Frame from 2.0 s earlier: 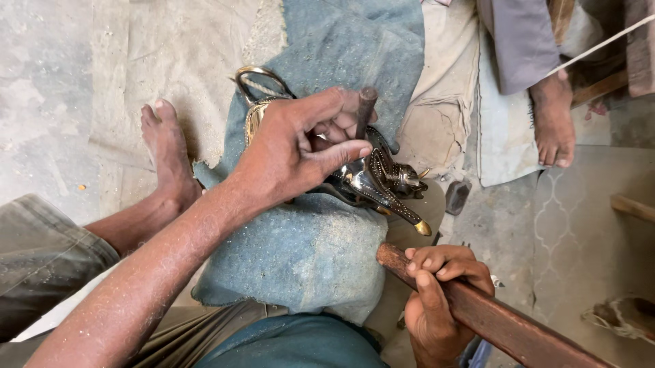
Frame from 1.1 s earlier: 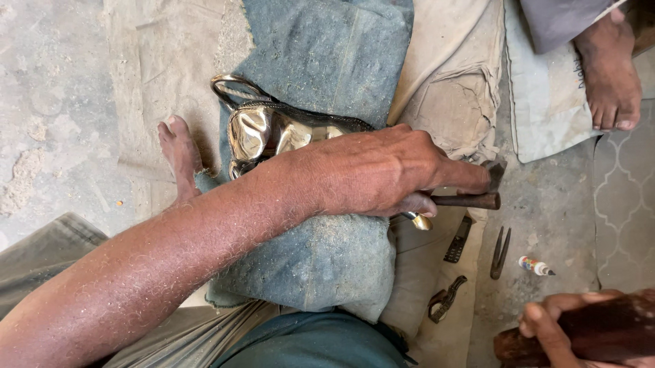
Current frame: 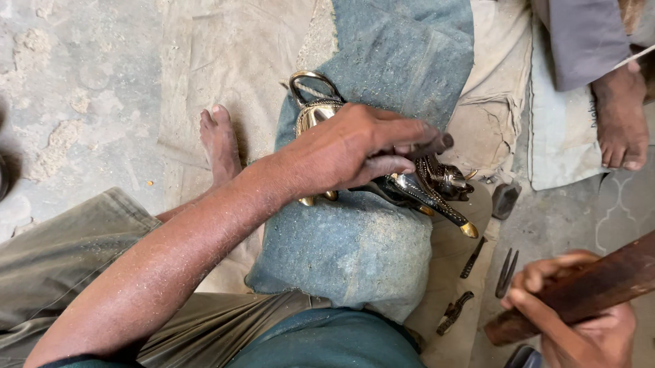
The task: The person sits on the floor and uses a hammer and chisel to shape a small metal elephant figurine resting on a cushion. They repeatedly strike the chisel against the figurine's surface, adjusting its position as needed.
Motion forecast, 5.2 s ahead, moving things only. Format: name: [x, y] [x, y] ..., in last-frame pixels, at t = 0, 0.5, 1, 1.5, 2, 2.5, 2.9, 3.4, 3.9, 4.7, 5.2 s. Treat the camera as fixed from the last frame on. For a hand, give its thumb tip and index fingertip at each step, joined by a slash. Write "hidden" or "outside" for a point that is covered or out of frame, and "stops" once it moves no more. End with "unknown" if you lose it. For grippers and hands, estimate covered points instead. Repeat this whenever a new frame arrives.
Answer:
wooden striking stick (mallet): [588, 288] [595, 237] [558, 179] [563, 170] [575, 202] [536, 173] [593, 144] [563, 142] [631, 180] [565, 134] [579, 96]
dark metal chisel: [425, 149] [434, 158] [434, 156] [430, 154] [426, 153] [413, 149] [400, 139] [394, 130] [392, 125] [374, 122] [368, 124]
left hand: [417, 171]/[441, 131] [418, 164]/[452, 138] [415, 175]/[448, 135] [408, 169]/[445, 129] [405, 172]/[438, 128] [403, 169]/[433, 124] [391, 164]/[420, 121] [385, 156]/[408, 107] [382, 147]/[398, 98] [371, 146]/[387, 97] [368, 147]/[377, 103]
right hand: [521, 297]/[547, 265] [544, 238]/[570, 214] [518, 225]/[532, 209] [522, 230]/[534, 214] [514, 214]/[531, 205] [558, 218]/[557, 202] [556, 210]/[567, 202] [575, 199]/[586, 201] [579, 188]/[591, 190] [591, 183]/[597, 186] [564, 180]/[576, 172]

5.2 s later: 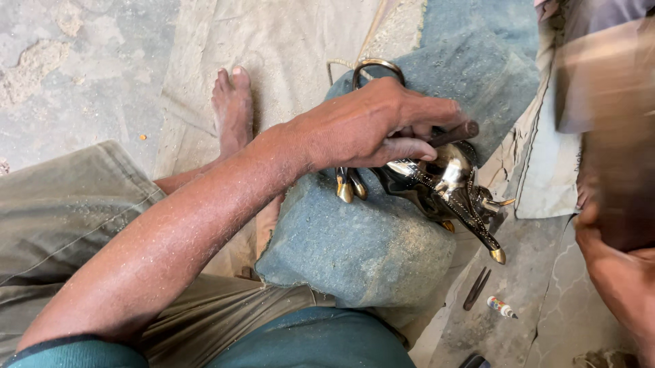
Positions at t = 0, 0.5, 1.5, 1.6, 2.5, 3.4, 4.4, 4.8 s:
wooden striking stick (mallet): [619, 143] [608, 206] [518, 179] [584, 210] [577, 194] [586, 202] [601, 186] [512, 144]
dark metal chisel: [450, 135] [447, 139] [442, 143] [447, 140] [440, 143] [433, 136] [406, 126] [387, 120]
left hand: [443, 158]/[468, 116] [431, 161]/[452, 125] [431, 159]/[461, 126] [430, 157]/[464, 123] [423, 162]/[459, 127] [417, 157]/[445, 116] [401, 148]/[423, 104] [394, 142]/[404, 101]
right hand: [583, 218]/[594, 212] [550, 212]/[570, 186] [518, 230]/[528, 209] [530, 219]/[555, 203] [515, 214]/[534, 207] [537, 216]/[550, 206] [546, 198]/[552, 190] [573, 196]/[580, 188]

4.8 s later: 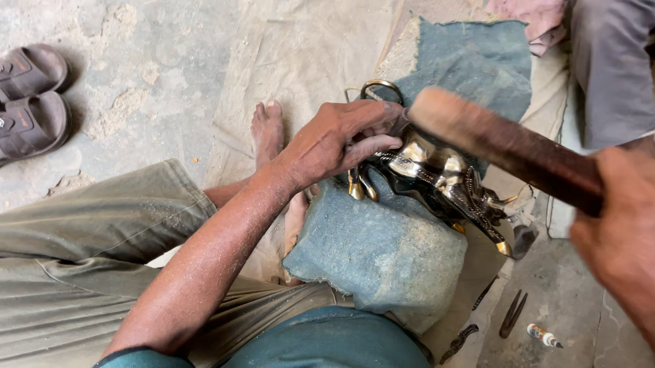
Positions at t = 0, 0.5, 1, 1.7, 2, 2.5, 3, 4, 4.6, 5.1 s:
wooden striking stick (mallet): [517, 151] [563, 239] [570, 196] [450, 221] [446, 217] [454, 186] [527, 174] [617, 113] [537, 61] [547, 86]
dark metal chisel: [392, 128] [428, 130] [428, 127] hidden hidden hidden [419, 56] [369, 95] [371, 96] [367, 105]
left hand: [399, 146]/[405, 111] [423, 148]/[439, 116] [425, 159]/[446, 124] [299, 175]/[243, 86] [303, 171]/[228, 93] [314, 201]/[276, 93] [431, 80]/[428, 61] [371, 121]/[382, 76] [370, 122]/[382, 76] [367, 128]/[379, 88]
right hand: [582, 197]/[588, 188] [456, 251]/[476, 238] [482, 257]/[508, 230] [418, 212]/[440, 204] [415, 206]/[436, 198] [412, 211]/[431, 206] [424, 235]/[439, 230] [567, 141]/[589, 109] [582, 111]/[569, 71] [589, 128]/[581, 100]

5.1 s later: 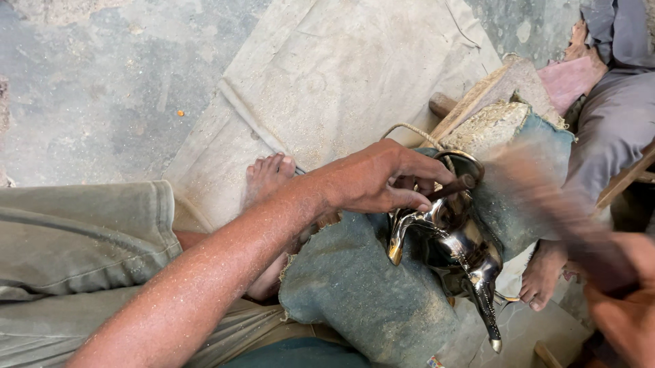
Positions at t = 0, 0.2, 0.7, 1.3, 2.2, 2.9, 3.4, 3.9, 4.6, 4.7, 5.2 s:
wooden striking stick (mallet): [568, 220] [632, 254] [543, 208] [602, 156] [582, 169] [604, 186] outside outside [591, 248] [561, 223] [558, 231]
dark metal chisel: [447, 190] [442, 188] [438, 186] [432, 177] [430, 182] [427, 198] [426, 200] [432, 204] [432, 215] [433, 211] [431, 200]
left hand: [439, 214]/[467, 179] [439, 213]/[468, 176] [435, 210]/[461, 168] [429, 205]/[448, 161] [425, 210]/[441, 169] [420, 226]/[431, 186] [424, 227]/[437, 189] [424, 229]/[439, 194] [425, 237]/[440, 201] [428, 234]/[443, 199] [423, 230]/[438, 193]
right hand: [583, 271]/[591, 248] [573, 269]/[575, 247] [574, 249]/[574, 223] [580, 238]/[582, 211] [576, 240]/[580, 220] [582, 252]/[588, 226] [604, 263]/[630, 239] [614, 269]/[651, 244] [627, 290]/[629, 276] [634, 307]/[642, 278] [610, 297]/[621, 265]

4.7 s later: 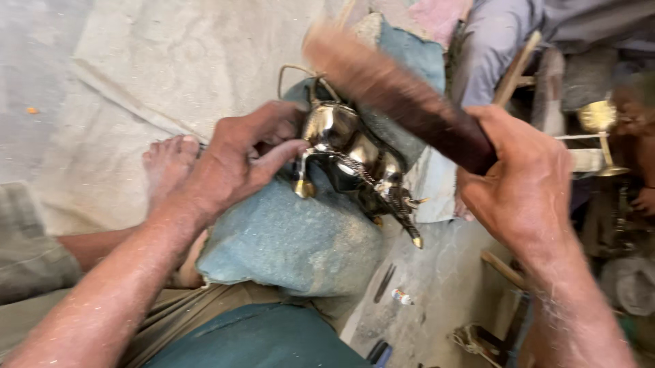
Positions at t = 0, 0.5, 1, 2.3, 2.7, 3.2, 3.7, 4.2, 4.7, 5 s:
wooden striking stick (mallet): [404, 100] [408, 111] [478, 78] [386, 113] [506, 75] [409, 122] [467, 89] [492, 79] [400, 125] [457, 79]
left hand: [305, 149]/[306, 110] [303, 148]/[304, 107] [304, 153]/[303, 115] [308, 147]/[300, 115] [310, 152]/[303, 116] [314, 154]/[312, 115] [313, 153]/[310, 118] [308, 155]/[301, 116] [310, 159]/[308, 121] [310, 156]/[301, 122]
right hand: [471, 152]/[467, 124] [457, 153]/[456, 122] [451, 147]/[462, 132] [453, 142]/[439, 111] [452, 120]/[458, 86] [470, 160]/[452, 129] [461, 146]/[462, 121] [443, 140]/[449, 100] [471, 178]/[456, 143] [451, 127]/[456, 99]

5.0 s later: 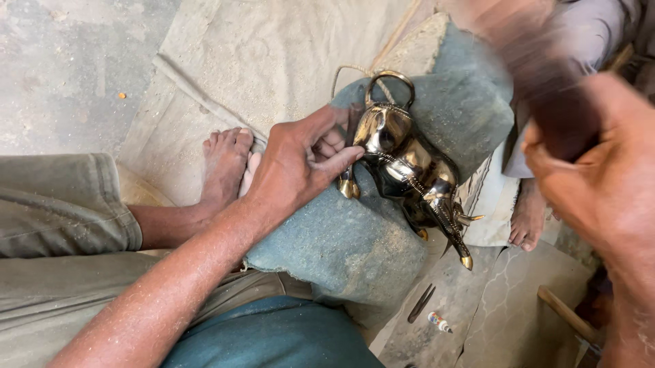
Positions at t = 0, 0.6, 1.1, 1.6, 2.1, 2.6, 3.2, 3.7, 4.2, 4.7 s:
wooden striking stick (mallet): [542, 77] [568, 116] [576, 221] [550, 254] [472, 225] [562, 230] [590, 253] [471, 197] [541, 192] [472, 192]
dark metal chisel: [352, 127] [382, 127] [434, 153] [440, 176] [428, 168] [423, 159] [414, 149] [398, 145] [399, 142] [391, 142]
left hand: [360, 154]/[355, 119] [384, 153]/[392, 114] [411, 170]/[434, 139] [403, 158]/[443, 155] [398, 170]/[430, 156] [396, 166]/[420, 148] [395, 163]/[418, 137] [389, 159]/[402, 131] stops
right hand: [528, 132]/[538, 100] [534, 178]/[554, 163] [487, 257]/[519, 247] [465, 265]/[498, 260] [462, 275]/[486, 265] [482, 259]/[508, 260] [502, 250]/[524, 254] [496, 252]/[520, 256] [483, 250]/[512, 241] [490, 243]/[513, 235]

